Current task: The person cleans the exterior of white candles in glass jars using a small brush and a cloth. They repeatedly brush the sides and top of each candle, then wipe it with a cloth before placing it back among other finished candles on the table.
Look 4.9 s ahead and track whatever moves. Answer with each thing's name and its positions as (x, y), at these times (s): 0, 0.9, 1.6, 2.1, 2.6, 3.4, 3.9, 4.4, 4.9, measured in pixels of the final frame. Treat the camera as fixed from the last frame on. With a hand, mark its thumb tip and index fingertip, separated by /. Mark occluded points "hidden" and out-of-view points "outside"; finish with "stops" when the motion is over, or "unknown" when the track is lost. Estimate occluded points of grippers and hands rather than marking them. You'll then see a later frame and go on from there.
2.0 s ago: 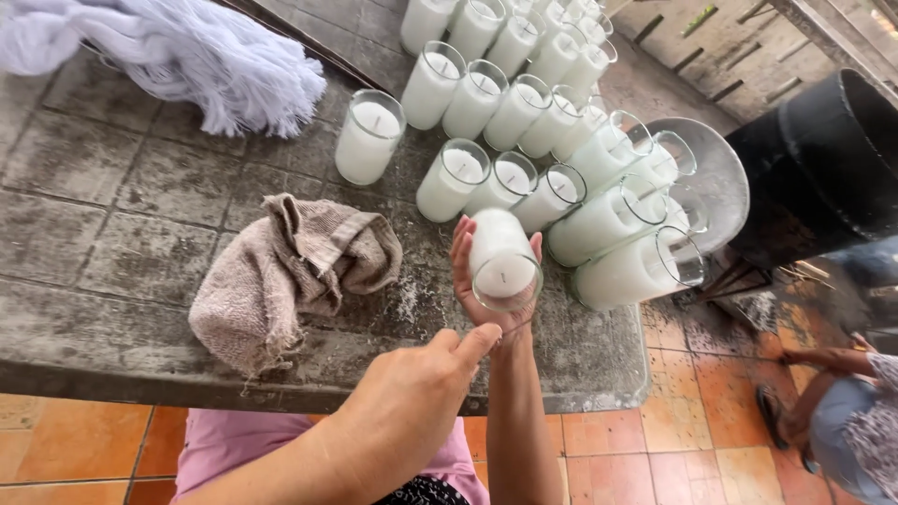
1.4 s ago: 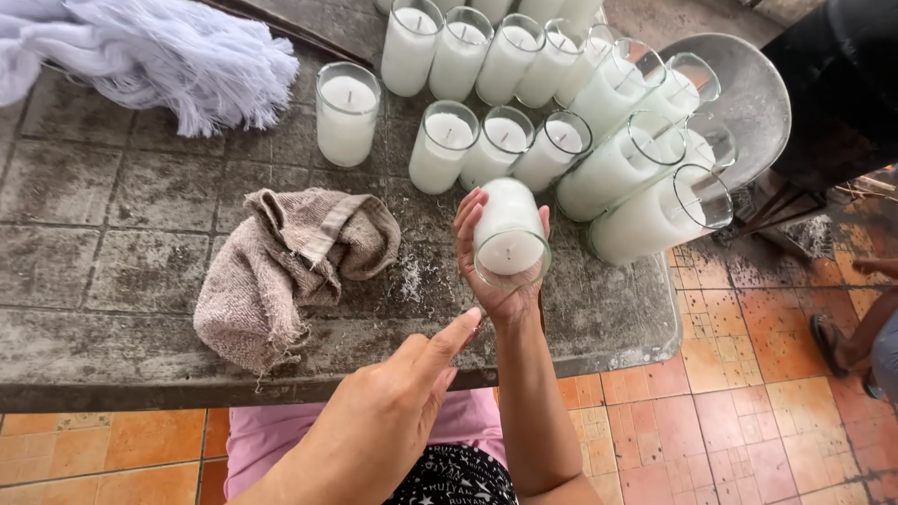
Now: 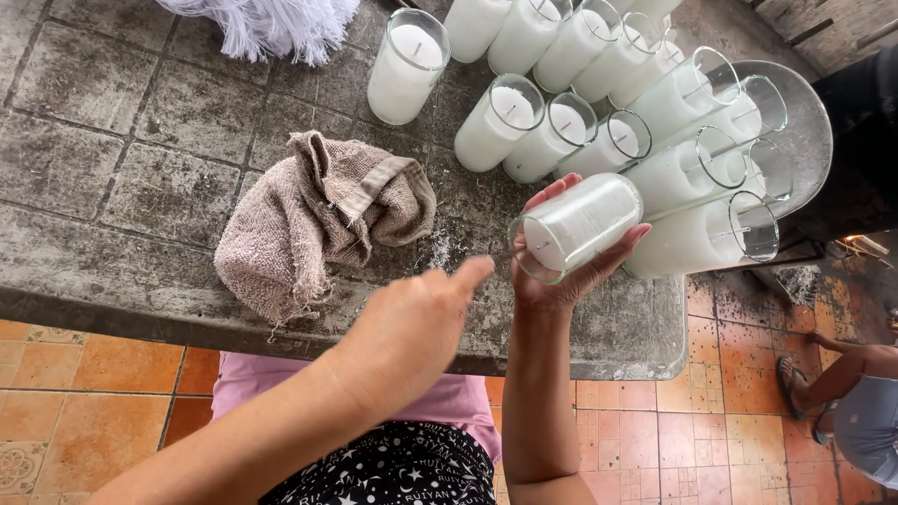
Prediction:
white candle in glass jar: (578, 227) (547, 225) (547, 227) (551, 221) (550, 222) (549, 221) (543, 220) (551, 218) (554, 212)
red utility knife: (494, 261) (444, 267) (469, 263) (455, 267) (440, 271) (435, 268) (431, 267) (434, 259) (462, 268)
left hand: (436, 296)/(484, 261) (418, 307)/(468, 247) (439, 292)/(459, 258) (448, 307)/(475, 271) (402, 306)/(475, 252) (437, 311)/(480, 268) (427, 298)/(467, 244) (431, 279)/(472, 237) (440, 289)/(472, 255)
right hand: (645, 231)/(586, 183) (602, 210)/(554, 190) (602, 212)/(563, 197) (607, 200)/(561, 188) (603, 201)/(555, 181) (605, 200)/(555, 181) (597, 198)/(550, 181) (605, 198)/(571, 193) (608, 189)/(567, 180)

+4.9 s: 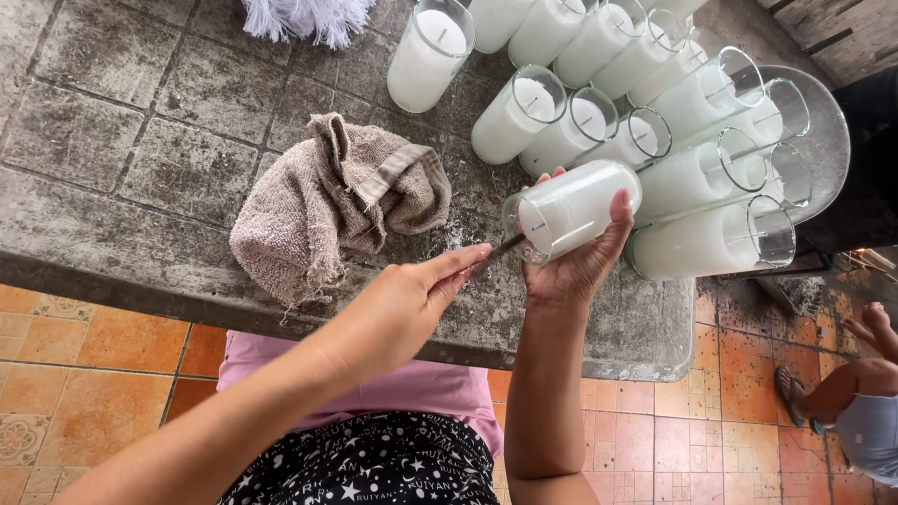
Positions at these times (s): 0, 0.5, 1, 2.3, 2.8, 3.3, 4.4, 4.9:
white candle in glass jar: (572, 209) (571, 206) (562, 208) (558, 203) (561, 209) (561, 209) (552, 207) (552, 207)
red utility knife: (480, 262) (445, 251) (485, 247) hidden (451, 238) (445, 238) (475, 224) (478, 241)
left hand: (458, 282)/(489, 249) (443, 270)/(484, 219) (448, 269)/(475, 235) (450, 268)/(480, 224) (445, 258)/(489, 209) (443, 255)/(480, 205) (447, 273)/(494, 206) (467, 264)/(476, 220)
right hand: (632, 187)/(586, 177) (630, 193)/(589, 178) (614, 193)/(568, 178) (602, 195)/(572, 181) (610, 185)/(573, 182) (609, 191)/(574, 182) (563, 194)/(541, 185) (552, 197)/(529, 185)

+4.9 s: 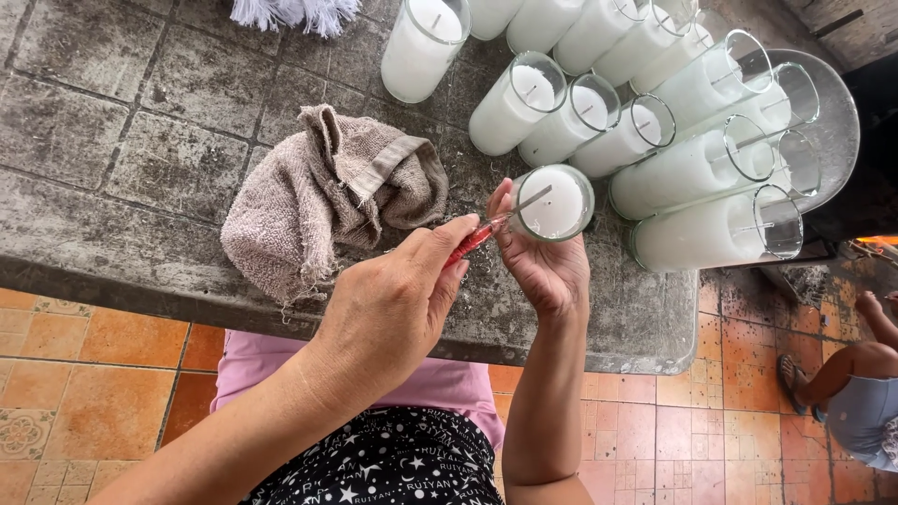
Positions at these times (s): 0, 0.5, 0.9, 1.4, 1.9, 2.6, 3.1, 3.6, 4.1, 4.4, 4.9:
white candle in glass jar: (551, 203) (604, 215) (646, 215) (636, 218) (595, 209) (580, 183) (571, 187) (571, 178) (564, 180) (563, 178) (579, 203)
red utility knife: (474, 240) (481, 253) (482, 286) stops
wooden-handled paintbrush: hidden hidden (560, 325) (508, 264) (533, 283) (470, 234) (438, 209) (438, 220) (436, 217) (440, 204) (473, 263)
left hand: (462, 264)/(471, 219) (449, 298)/(466, 251) (551, 299)/(561, 305) (512, 276)/(527, 272) (560, 280)/(570, 274) (486, 220)/(490, 242) (429, 185)/(445, 198) (450, 213)/(460, 217) (438, 197)/(453, 217) (441, 176)/(457, 204) (510, 249)/(510, 238)
right hand: (551, 193)/(527, 180) (628, 199)/(581, 191) (675, 204)/(606, 192) (679, 198)/(596, 190) (639, 186)/(566, 176) (614, 169)/(582, 150) (613, 186)/(570, 153) (605, 177)/(585, 153) (603, 181)/(571, 150) (608, 183)/(569, 150) (634, 190)/(567, 169)

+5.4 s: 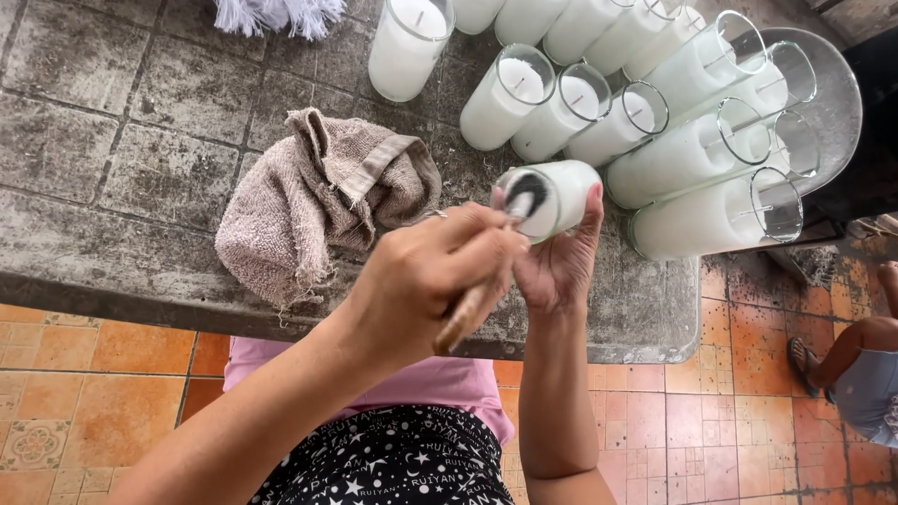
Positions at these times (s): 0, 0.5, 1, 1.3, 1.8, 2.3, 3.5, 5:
white candle in glass jar: (550, 199) (546, 201) (544, 198) (546, 198) (553, 192) (561, 190) (568, 204) (519, 298)
wooden-handled paintbrush: (488, 267) (450, 233) (450, 244) (450, 245) (446, 254) (424, 243) (432, 242) (554, 231)
left hand: (513, 259)/(509, 252) (478, 248)/(474, 246) (483, 245)/(482, 240) (482, 240)/(481, 243) (463, 237)/(471, 233) (455, 228)/(461, 225) (468, 228)/(463, 257) (476, 322)/(525, 239)
right hand: (597, 189)/(539, 166) (593, 199)/(529, 164) (586, 194)/(530, 158) (589, 197)/(534, 155) (577, 193)/(550, 163) (601, 188)/(565, 161) (616, 200)/(536, 159) (549, 252)/(474, 279)

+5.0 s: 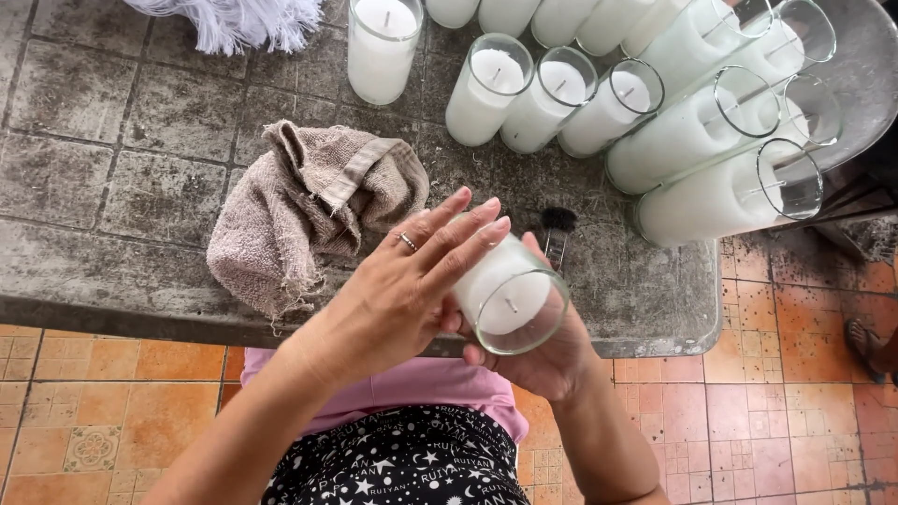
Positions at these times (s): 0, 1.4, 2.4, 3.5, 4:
white candle in glass jar: (502, 288) (565, 267) (519, 311) (526, 305) (522, 300)
red utility knife: hidden (442, 227) (380, 201) (402, 192) (382, 206)
left hand: (464, 314)/(498, 226) (447, 229)/(440, 221) (513, 261)/(516, 275) (489, 267)/(490, 285) (490, 262)/(494, 276)
right hand: (534, 238)/(456, 270) (516, 293)/(577, 225) (473, 334)/(491, 290) (477, 330)/(514, 252) (468, 326)/(512, 265)

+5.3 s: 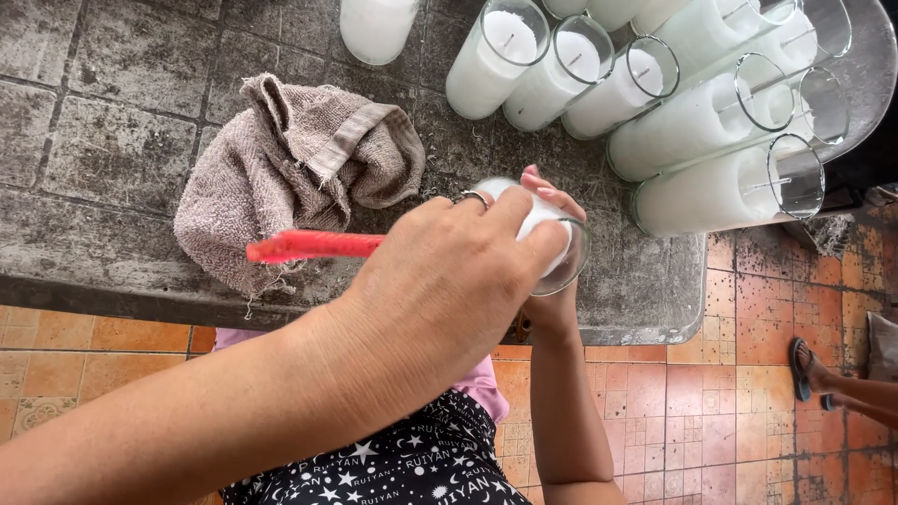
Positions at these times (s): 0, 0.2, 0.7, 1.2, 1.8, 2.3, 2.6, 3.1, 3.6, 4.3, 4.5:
white candle in glass jar: (540, 236) (540, 226) (512, 254) (476, 319) (493, 304) (507, 291) (516, 284) (511, 247) (508, 254) (508, 240) (503, 241)
red utility knife: (344, 245) (467, 167) (309, 202) (455, 123) (462, 125) (462, 117) (439, 115) (310, 147) (298, 194) (254, 215) (265, 243)
left hand: (513, 267)/(526, 258) (464, 190)/(469, 164) (486, 211)/(497, 197) (532, 237)/(521, 264) (523, 230)/(517, 252) (528, 232)/(528, 255) (502, 214)/(498, 240) (485, 182)/(492, 166) (493, 195)/(483, 153) (486, 208)/(421, 195) (430, 209)/(435, 189)
right hand: (499, 245)/(543, 198) (548, 259)/(559, 182) (498, 298)/(509, 213) (499, 311)/(499, 282) (493, 302)/(509, 289) (495, 301)/(524, 298) (489, 295)/(505, 234) (482, 286)/(516, 200) (479, 291)/(507, 208) (468, 277)/(537, 209) (463, 271)/(531, 211)

